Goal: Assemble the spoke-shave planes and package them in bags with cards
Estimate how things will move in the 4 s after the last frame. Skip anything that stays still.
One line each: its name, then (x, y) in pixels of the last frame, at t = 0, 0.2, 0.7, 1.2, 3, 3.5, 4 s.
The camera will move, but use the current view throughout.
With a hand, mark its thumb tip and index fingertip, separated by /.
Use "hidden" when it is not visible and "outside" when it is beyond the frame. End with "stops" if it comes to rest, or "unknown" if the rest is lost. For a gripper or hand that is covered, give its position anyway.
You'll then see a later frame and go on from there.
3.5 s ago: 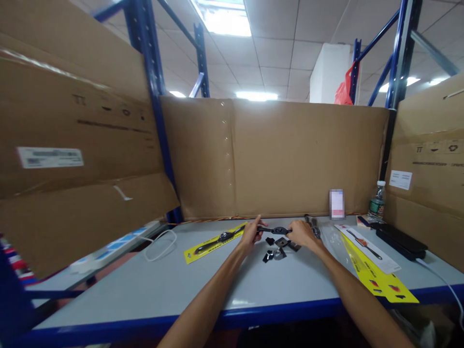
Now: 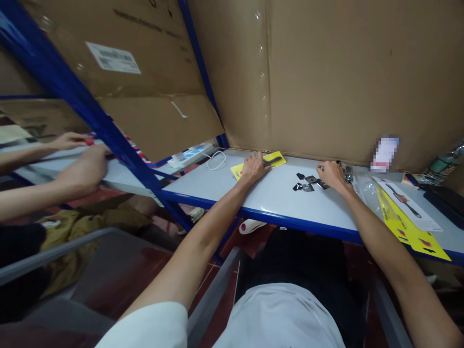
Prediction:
black wristwatch: (265, 163) (266, 163) (262, 148) hidden hidden hidden hidden
yellow and white backing card: (260, 165) (260, 165) (262, 149) hidden (282, 165) (277, 166) (274, 163)
clear plastic blister shell: (262, 164) (263, 164) (262, 148) hidden hidden hidden hidden
left hand: (272, 166)/(261, 155) (275, 166)/(262, 157) (270, 146)/(262, 141) unknown
right hand: (319, 169)/(318, 169) (318, 169)/(317, 169) (317, 168)/(315, 169) (315, 165)/(313, 168) (298, 176)/(295, 174) (290, 178)/(290, 174) (296, 173)/(296, 174)

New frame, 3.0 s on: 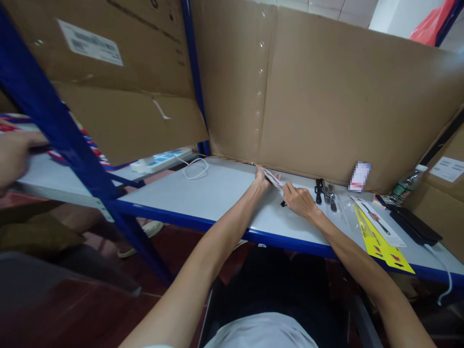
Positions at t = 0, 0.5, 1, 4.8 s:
yellow and white backing card: (273, 181) (267, 182) (265, 178) (376, 222)
left hand: (256, 165)/(271, 168) (241, 166)/(256, 165) (226, 166)/(239, 166) (250, 164)/(262, 165)
right hand: (287, 192)/(283, 190) (280, 195)/(279, 191) (286, 190)/(285, 191) (411, 236)/(406, 220)

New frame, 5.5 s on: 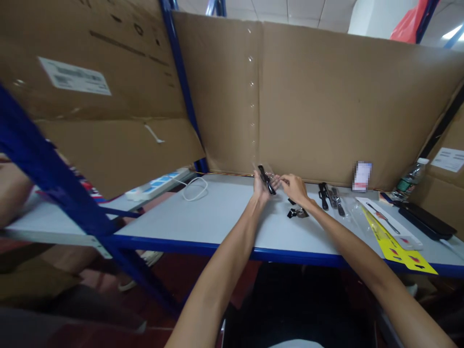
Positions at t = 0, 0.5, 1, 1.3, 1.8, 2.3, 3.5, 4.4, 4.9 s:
black wristwatch: (267, 181) (282, 186) (287, 186) (293, 187) (298, 187) (297, 187) (297, 184) (294, 180) (293, 179)
clear plastic blister shell: (266, 178) (283, 179) (296, 181) (290, 191) (270, 192) (248, 194) stops
left hand: (254, 171)/(270, 175) (288, 171)/(287, 177) (291, 179)/(288, 178) (281, 176)/(283, 178) unknown
right hand: (281, 182)/(277, 182) (286, 182)/(283, 191) (280, 181)/(281, 189) (292, 181)/(290, 186) (298, 180)/(296, 185) (298, 180)/(294, 184) (295, 174)/(296, 183) (300, 173)/(294, 183) (292, 179)/(294, 181)

